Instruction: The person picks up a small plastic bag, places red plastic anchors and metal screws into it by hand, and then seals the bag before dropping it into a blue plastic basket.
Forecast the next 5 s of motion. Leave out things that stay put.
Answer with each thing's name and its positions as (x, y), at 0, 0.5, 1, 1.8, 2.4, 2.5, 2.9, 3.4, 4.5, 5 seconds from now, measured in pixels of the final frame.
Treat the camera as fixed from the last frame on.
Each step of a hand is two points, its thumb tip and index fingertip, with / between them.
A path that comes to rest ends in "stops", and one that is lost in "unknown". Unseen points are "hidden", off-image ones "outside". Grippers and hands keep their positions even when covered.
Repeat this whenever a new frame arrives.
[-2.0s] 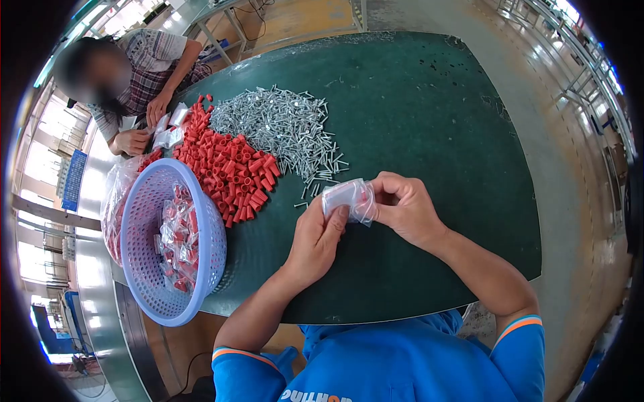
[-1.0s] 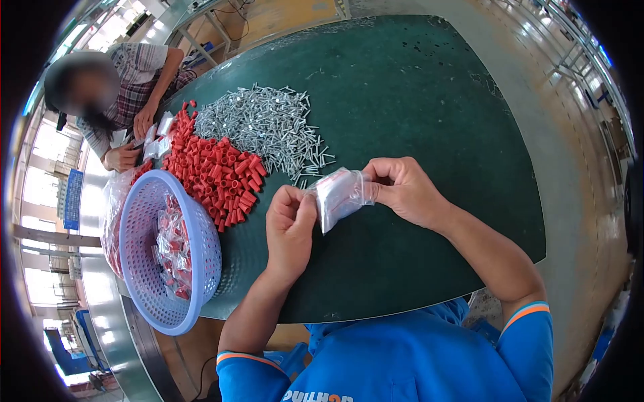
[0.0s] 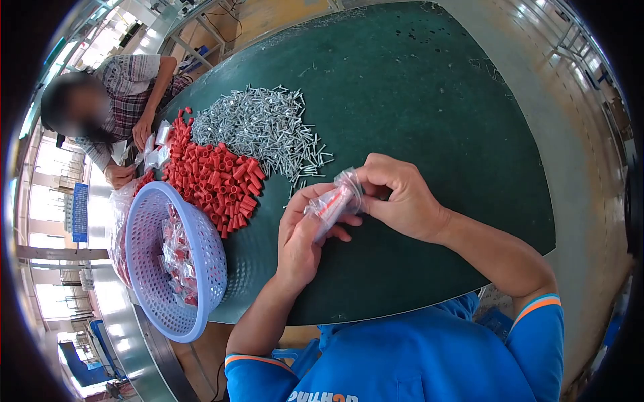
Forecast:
clear plastic pack of small zip bags: (334, 204) (337, 200) (338, 212) (328, 209) (316, 244) stops
small clear zip bag: hidden hidden hidden (379, 170) (330, 181) (312, 194) (301, 213) (295, 213) (303, 158) (292, 199)
left hand: (318, 207)/(332, 187) (326, 206)/(333, 189) (338, 210)/(346, 196) (306, 201)/(325, 199) (263, 248)/(261, 214) (277, 233)/(258, 192) (290, 180)/(311, 159) (282, 179)/(300, 163) (277, 189)/(286, 177) (276, 182)/(283, 187)
right hand: (358, 204)/(345, 189) (356, 209)/(344, 187) (358, 223)/(361, 210) (385, 167)/(390, 167) (332, 178)/(340, 175) (314, 188)/(321, 184) (301, 200)/(297, 203) (304, 200)/(300, 195) (317, 146)/(319, 148) (312, 211)/(304, 206)

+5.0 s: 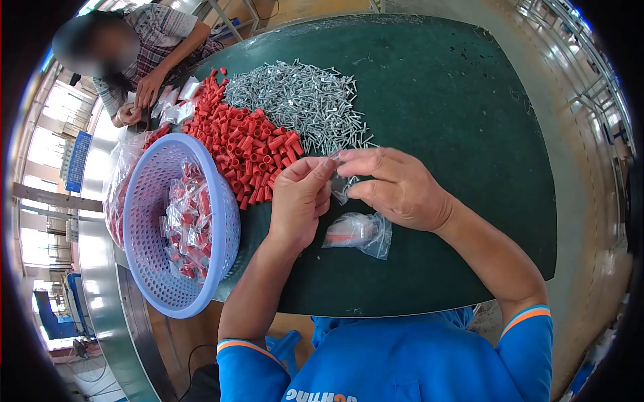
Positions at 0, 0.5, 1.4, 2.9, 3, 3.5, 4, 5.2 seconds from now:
small clear zip bag: (341, 181) (342, 172) (356, 157) (346, 189) (348, 189) (318, 179) (323, 176) (365, 165)
left hand: (327, 160)/(332, 167) (348, 181)/(335, 188) (346, 180)/(342, 179) (331, 197)/(328, 202) (333, 201)/(329, 206) (310, 189)/(303, 189) (315, 185)/(308, 184) (346, 176)/(346, 169)
right hand: (361, 197)/(356, 190) (355, 182)/(358, 177) (353, 176)/(356, 174) (359, 177)/(357, 171) (366, 154)/(365, 148) (324, 132)/(325, 112) (330, 138)/(332, 129) (355, 138)/(355, 130)

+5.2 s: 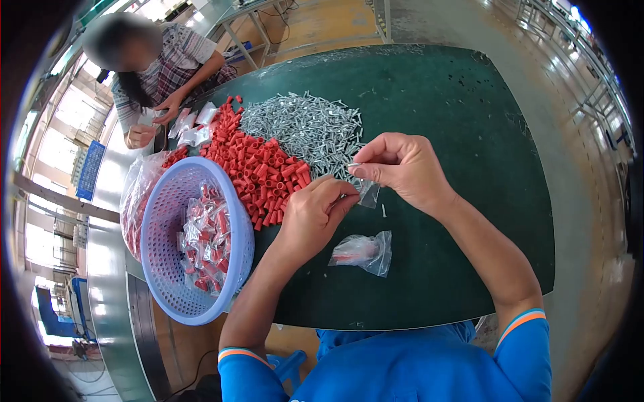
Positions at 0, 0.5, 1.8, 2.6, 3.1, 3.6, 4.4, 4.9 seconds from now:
small clear zip bag: (366, 192) (359, 201) (348, 224) (346, 222) (347, 222) (347, 219) (338, 227) (334, 213)
red plastic anchor: hidden hidden hidden hidden hidden (314, 166) (314, 159) (314, 153)
small silver screw: (353, 166) (348, 187) hidden hidden hidden hidden hidden hidden
left hand: (350, 202)/(350, 196) (345, 204)/(345, 199) (342, 230)/(337, 229) (346, 234)/(339, 229) (345, 230)/(340, 225) (341, 225)/(335, 221) (338, 222)/(330, 216) (331, 219)/(324, 214)
right hand: (357, 170)/(357, 162) (358, 185)/(356, 180) (396, 165)/(389, 157) (303, 176)/(299, 169) (304, 181)/(302, 178) (316, 178)/(314, 173) (305, 195)/(302, 192) (311, 164)/(304, 158)

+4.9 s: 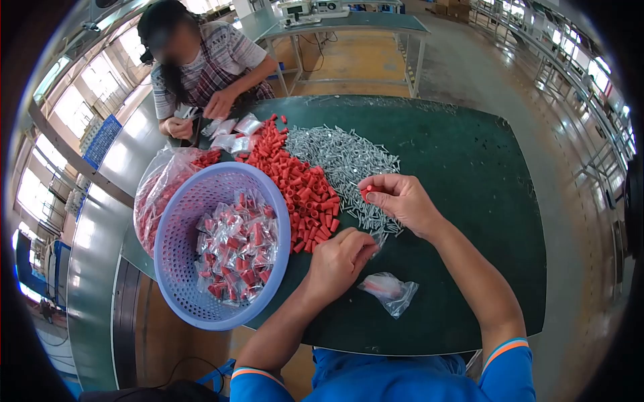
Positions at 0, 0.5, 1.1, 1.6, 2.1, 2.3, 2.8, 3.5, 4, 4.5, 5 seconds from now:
small clear zip bag: (376, 244) (374, 244) (377, 237) (377, 246) (367, 229) (356, 221) (365, 228) (365, 229) (366, 231) (387, 242) (383, 246)
red plastic anchor: (369, 189) (375, 229) (373, 242) (371, 236) (369, 229) (357, 225) (366, 229) (365, 231) (365, 234) (387, 245) hidden
small silver screw: hidden hidden hidden hidden hidden hidden hidden hidden hidden (398, 215) (384, 233)
left hand: (372, 249)/(369, 244) (366, 240)/(367, 233) (368, 240)/(369, 235) (372, 245)/(372, 239) (359, 234)/(359, 230) (347, 227)/(347, 224) (354, 231)/(354, 230) (357, 231)/(355, 229) (359, 232)/(358, 230) (379, 248)/(380, 241) (378, 249)/(381, 242)
right hand: (365, 198)/(359, 192) (380, 224)/(373, 213) (388, 228)/(376, 217) (384, 240)/(367, 224) (398, 217)/(387, 210) (403, 219)/(396, 210) (413, 229)/(413, 219) (417, 220)/(421, 221) (417, 221)/(422, 224) (401, 216)/(397, 216) (385, 240)/(385, 235)

